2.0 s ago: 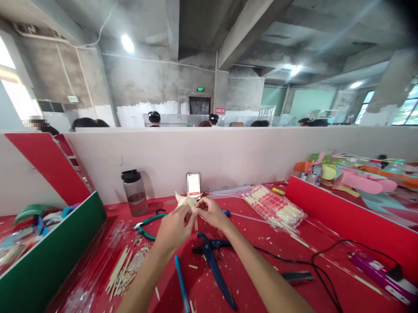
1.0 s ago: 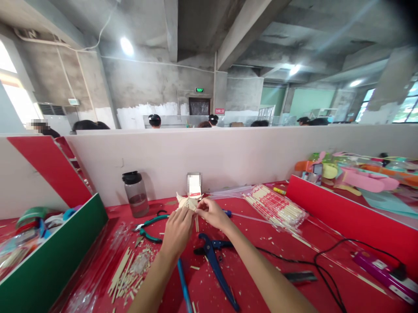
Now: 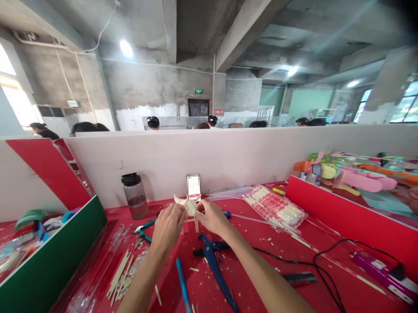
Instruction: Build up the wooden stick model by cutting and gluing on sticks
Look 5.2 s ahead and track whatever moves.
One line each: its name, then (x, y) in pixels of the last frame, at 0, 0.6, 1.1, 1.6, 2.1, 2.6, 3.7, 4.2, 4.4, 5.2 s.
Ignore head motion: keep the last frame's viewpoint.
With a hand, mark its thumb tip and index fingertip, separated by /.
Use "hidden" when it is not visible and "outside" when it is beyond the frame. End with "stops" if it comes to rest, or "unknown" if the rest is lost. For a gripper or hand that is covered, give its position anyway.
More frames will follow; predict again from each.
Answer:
blue hot glue gun: (227, 215) (227, 215) (223, 218) (223, 215) (227, 201) (233, 202) (217, 232) stops
right hand: (197, 213)/(197, 212) (194, 217)/(194, 215) (214, 214)/(218, 215) (221, 219)/(226, 225) (224, 213)/(227, 209) (229, 214)/(225, 215) (212, 233)/(214, 237) (210, 232)/(214, 236) (210, 232)/(213, 235) (212, 232)/(213, 232)

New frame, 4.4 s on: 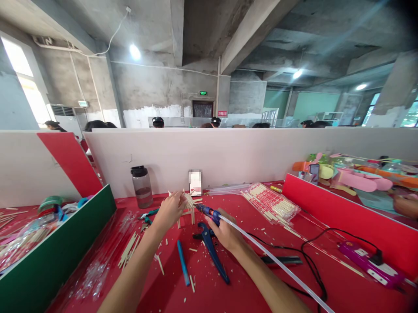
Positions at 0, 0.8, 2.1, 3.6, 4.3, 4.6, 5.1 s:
blue hot glue gun: (212, 214) (214, 213) (214, 215) (212, 217) (212, 215) (226, 208) (232, 201)
left hand: (185, 201)/(186, 203) (185, 201)/(186, 200) (185, 201)/(185, 202) (185, 201)/(186, 200) (184, 201)/(185, 203) (185, 200)/(183, 204) (178, 195)/(177, 198)
right hand: (208, 216)/(211, 221) (210, 217)/(211, 218) (209, 218)/(212, 220) (208, 220)/(209, 221) (208, 219)/(211, 228) (225, 219)/(218, 219) (238, 222)/(230, 215)

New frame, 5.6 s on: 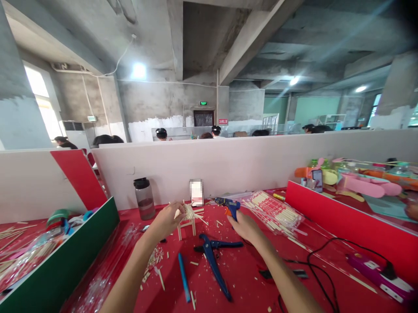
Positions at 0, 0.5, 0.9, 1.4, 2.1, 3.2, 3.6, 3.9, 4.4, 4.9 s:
blue hot glue gun: (231, 206) (230, 211) (229, 215) (228, 220) stops
left hand: (184, 213)/(184, 215) (184, 216)/(184, 218) (188, 214)/(189, 216) (183, 215)/(184, 218) (187, 221)/(190, 222) (187, 222)/(188, 218) (185, 224)/(188, 218) (184, 224)/(187, 217) (189, 221)/(187, 215) (183, 217)/(185, 213)

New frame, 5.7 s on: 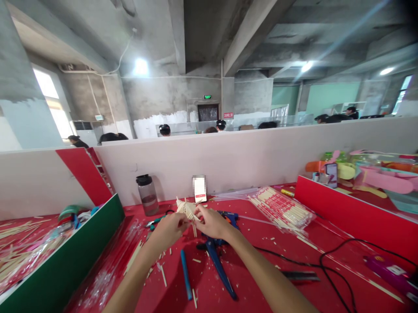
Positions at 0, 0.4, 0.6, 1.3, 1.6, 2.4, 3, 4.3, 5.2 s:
left hand: (185, 225)/(186, 230) (186, 218)/(188, 220) (189, 220)/(189, 221) (190, 219)/(192, 220) (191, 220)/(191, 222) (163, 248)/(170, 246) (191, 217)/(193, 216) (193, 215)/(192, 218) (157, 211)/(156, 214)

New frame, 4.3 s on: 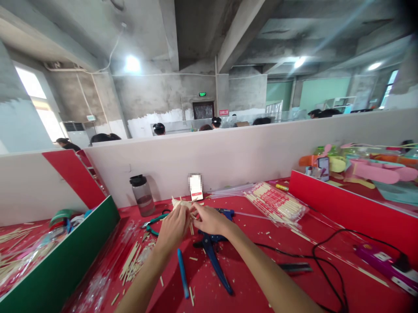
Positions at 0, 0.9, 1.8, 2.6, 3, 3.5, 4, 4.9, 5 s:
short wooden stick: hidden hidden hidden (141, 226) (167, 234) (187, 244) (184, 229) (188, 221) (188, 222)
left hand: (188, 214)/(188, 217) (150, 212)/(150, 215) (137, 252)/(134, 258) (141, 230)/(143, 226) (160, 234)/(156, 231) (186, 245)/(188, 263) (187, 229)/(191, 231) (189, 223)/(193, 225) (190, 223)/(193, 225)
right hand: (193, 220)/(190, 214) (193, 222)/(191, 215) (203, 224)/(196, 214) (207, 219)/(203, 214) (192, 245)/(187, 239) (196, 237)/(194, 243) (202, 220)/(202, 223) (211, 264)/(212, 233) (212, 263)/(213, 233)

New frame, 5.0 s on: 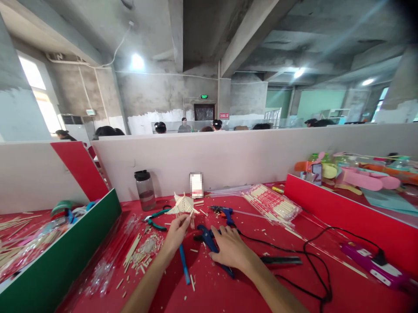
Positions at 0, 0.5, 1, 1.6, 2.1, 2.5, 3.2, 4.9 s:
large dark blue cutter: (210, 243) (212, 235) (210, 231) (202, 228) (202, 228) (200, 227) (200, 230) hidden
short wooden stick: (191, 215) (189, 214) (188, 216) (188, 220) (188, 220) (188, 220) (188, 224) hidden
left hand: (193, 216)/(195, 218) (192, 215)/(194, 218) (189, 219)/(189, 226) (190, 222)/(192, 226) (190, 221)/(194, 224) (190, 222)/(193, 225) (189, 225)/(191, 229) unknown
right hand: (212, 254)/(212, 227) (216, 241)/(213, 226) (211, 231)/(208, 238) (204, 231)/(199, 231) (203, 232)/(198, 233) (204, 231)/(199, 232) (204, 235)/(200, 237) unknown

